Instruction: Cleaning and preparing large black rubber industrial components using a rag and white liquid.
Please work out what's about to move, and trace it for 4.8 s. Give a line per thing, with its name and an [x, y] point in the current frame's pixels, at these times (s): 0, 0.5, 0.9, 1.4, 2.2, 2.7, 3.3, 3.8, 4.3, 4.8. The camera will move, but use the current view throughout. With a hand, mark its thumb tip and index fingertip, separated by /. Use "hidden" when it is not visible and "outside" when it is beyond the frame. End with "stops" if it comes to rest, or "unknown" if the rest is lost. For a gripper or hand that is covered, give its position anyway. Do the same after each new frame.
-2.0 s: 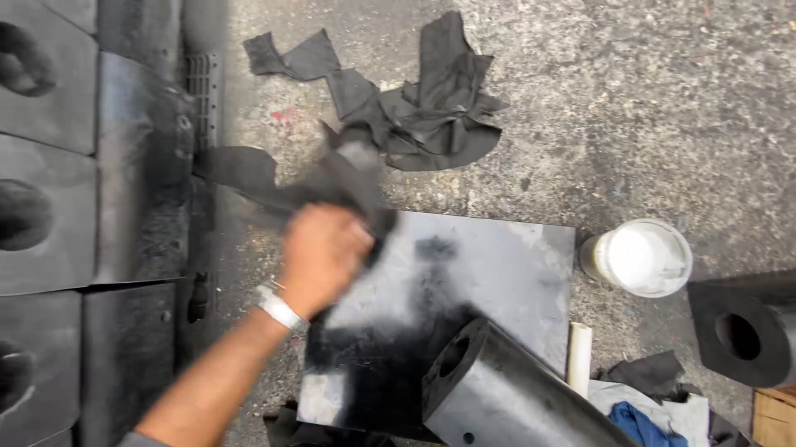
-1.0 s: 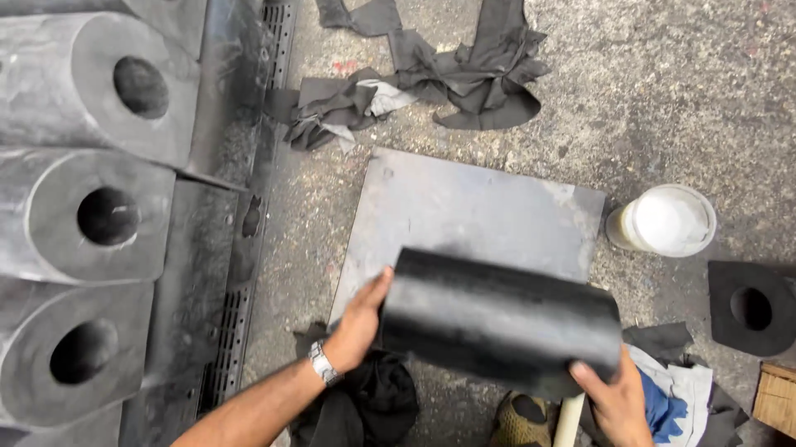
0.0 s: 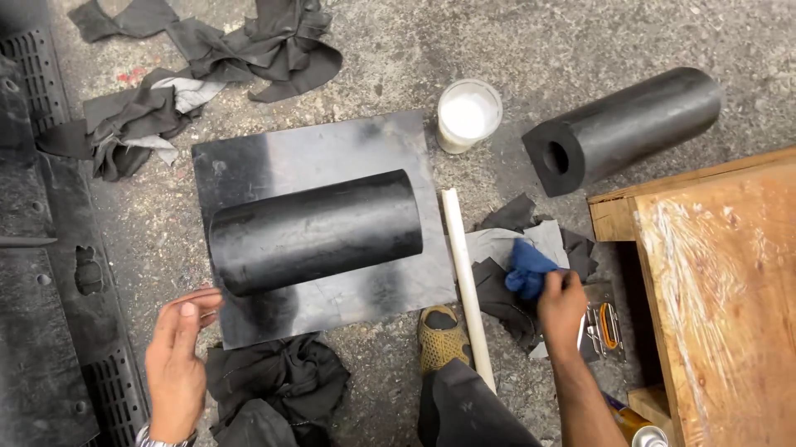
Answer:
blue rag: [530, 268] [442, 303] [419, 301] [418, 273] [431, 304] [418, 295] [430, 309] [449, 301] [484, 120] [492, 124]
left hand: [190, 307]/[215, 301] [432, 324]/[435, 301] [383, 309]/[393, 286] [362, 297]/[386, 280] [383, 322]/[399, 293] [387, 307]/[410, 313] [385, 305]/[382, 294] [388, 314]/[391, 309] [294, 312]/[307, 307] [258, 308]/[273, 304]
right hand: [548, 275]/[552, 276] [488, 299]/[457, 286] [412, 344]/[416, 319] [440, 319]/[439, 290] [439, 331]/[438, 302] [405, 358]/[423, 298] [450, 292]/[430, 282] [443, 276]/[417, 259] [479, 127]/[473, 111] [486, 136]/[475, 112]

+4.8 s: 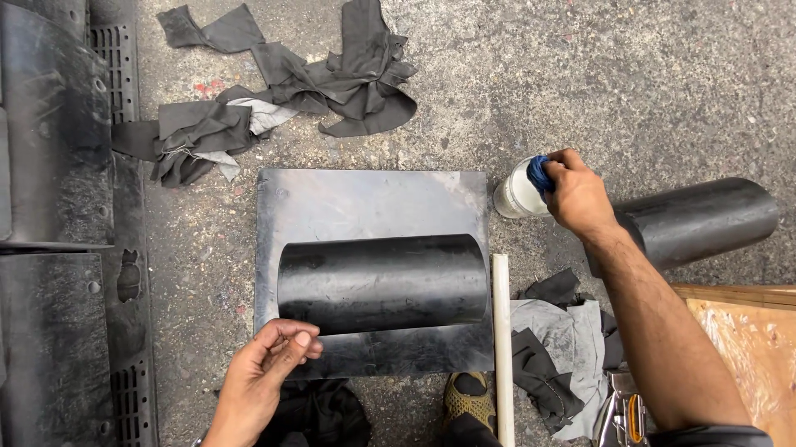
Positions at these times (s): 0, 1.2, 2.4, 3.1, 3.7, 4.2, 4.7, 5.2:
black rubber D-shaped fender: [382, 284] [402, 281] [403, 289] [383, 270] [386, 260] [403, 243] [391, 258] [371, 268]
blue rag: [540, 174] [298, 298] [390, 254] [419, 254] [392, 244] [282, 329] [342, 334] [263, 380]
left hand: [303, 339]/[316, 334] [266, 302]/[294, 292] [283, 303]/[301, 290] [270, 298]/[298, 279] [275, 307]/[305, 286] [290, 302]/[320, 295] [306, 313]/[323, 305] [256, 317]/[304, 304]
right hand: [548, 192]/[539, 167] [311, 309]/[309, 275] [380, 282]/[378, 256] [420, 275]/[415, 250] [384, 267]/[382, 241] [321, 338]/[300, 309] [348, 349]/[350, 336] [304, 363]/[291, 352]

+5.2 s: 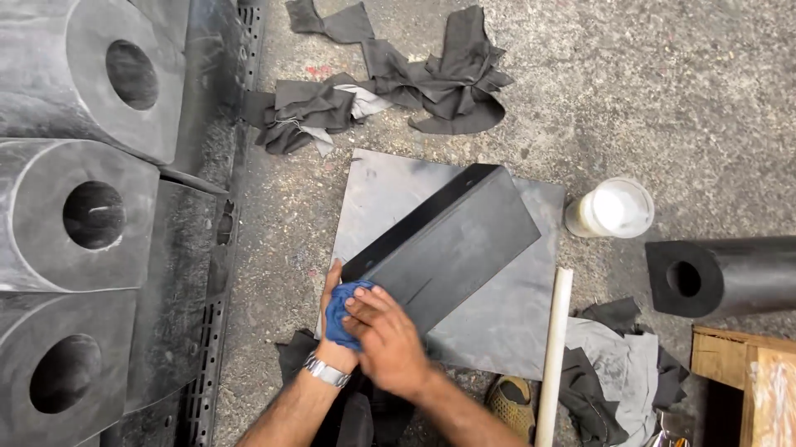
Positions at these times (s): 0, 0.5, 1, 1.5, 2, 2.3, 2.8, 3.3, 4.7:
black rubber D-shaped fender: [442, 248] [428, 233] [437, 240] [431, 245] [444, 260] [430, 255] [452, 272] [467, 275] [447, 283]
blue rag: [347, 313] [370, 294] [390, 290] [365, 302] [359, 317] [505, 217] [501, 217] [466, 247] [505, 242]
left hand: [335, 267]/[375, 268] [314, 264]/[349, 261] [316, 253]/[355, 257] [305, 247]/[350, 253] [327, 269]/[368, 275] [337, 286]/[361, 270] [343, 274]/[357, 267] [363, 300]/[380, 285] [347, 276]/[368, 270]
right hand: [380, 309]/[377, 293] [398, 297]/[385, 272] [410, 302]/[410, 277] [375, 318]/[375, 290] [368, 343]/[361, 328] [501, 243]/[504, 213] [474, 266]/[468, 231] [443, 266]/[447, 237] [487, 267]/[486, 244]

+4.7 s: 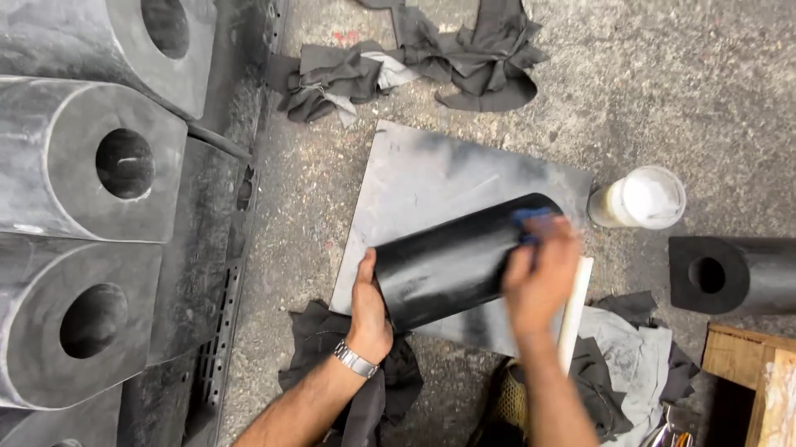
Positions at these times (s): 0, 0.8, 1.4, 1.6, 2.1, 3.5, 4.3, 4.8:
black rubber D-shaped fender: [466, 263] [448, 219] [489, 244] [490, 245] [497, 247] [490, 254] [475, 278] [479, 280]
blue rag: [534, 223] [619, 260] [536, 178] [503, 321] [538, 294] [451, 182] [507, 274] [457, 212]
left hand: [366, 248]/[385, 245] [515, 290]/[466, 266] [514, 325]/[495, 279] [502, 317]/[485, 277] [484, 332]/[469, 284] [548, 324]/[508, 282] [483, 358]/[477, 308] [477, 357]/[474, 306]
right hand: [513, 248]/[514, 225] [630, 256]/[648, 243] [525, 188]/[557, 170] [507, 321]/[525, 293] [534, 290]/[560, 272] [451, 197]/[476, 172] [504, 286]/[530, 267] [457, 219]/[484, 198]

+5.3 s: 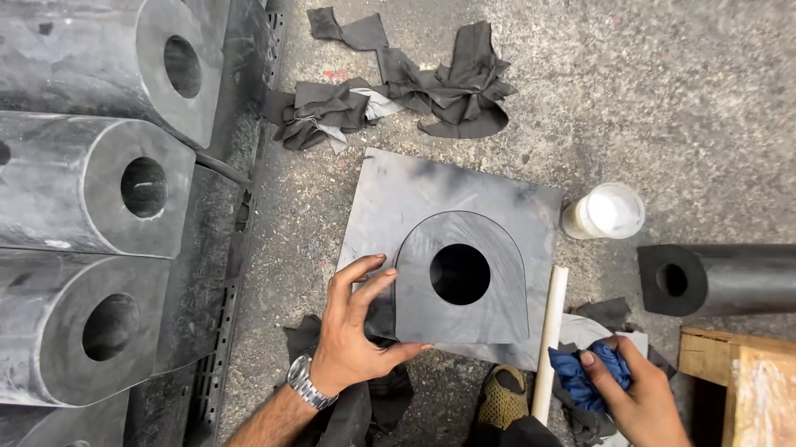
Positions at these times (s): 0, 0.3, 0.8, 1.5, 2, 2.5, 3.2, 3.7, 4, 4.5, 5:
black rubber D-shaped fender: [460, 277] [460, 277] [463, 277] [488, 234] [543, 248] [538, 277] [518, 277] [520, 289] [495, 283] [502, 267] [503, 284]
blue rag: [587, 374] [549, 382] [528, 351] [559, 344] [533, 325] [558, 228] [544, 284] [508, 236] [533, 298] [541, 231] [470, 229]
left hand: [425, 346]/[390, 270] [421, 347]/[389, 281] [498, 326]/[467, 270] [415, 160]/[396, 178] [505, 252]/[493, 217] [519, 313]/[463, 215] [498, 279]/[485, 182] [485, 285]/[477, 221] [475, 274]/[477, 217] [492, 253]/[475, 192] [484, 278]/[464, 223]
right hand: [582, 360]/[595, 353] [557, 361]/[550, 365] [530, 331]/[524, 335] [558, 340]/[549, 311] [535, 343]/[527, 286] [535, 239]/[565, 225] [535, 297]/[559, 282] [492, 243]/[515, 222] [522, 304]/[545, 283] [522, 245]/[555, 229] [464, 242]/[485, 209]

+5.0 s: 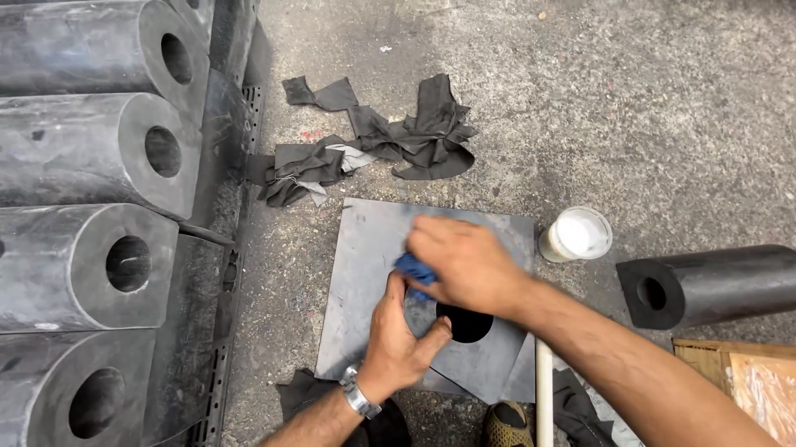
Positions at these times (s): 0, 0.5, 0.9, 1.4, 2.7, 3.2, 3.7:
black rubber D-shaped fender: [463, 320] [468, 311] [463, 310] [464, 310] [423, 398] [374, 345] [647, 399]
blue rag: [417, 273] [463, 265] [474, 252] [511, 367] [644, 405] [644, 405] hidden
left hand: [445, 316]/[422, 265] [459, 316]/[410, 253] [448, 317]/[408, 252] [407, 358]/[373, 252] outside/[436, 434] unknown
right hand: [420, 284]/[432, 252] [452, 276]/[472, 251] [461, 258]/[478, 234] [519, 361]/[532, 330] [493, 362]/[488, 356] [439, 344]/[423, 363] outside/[752, 445]

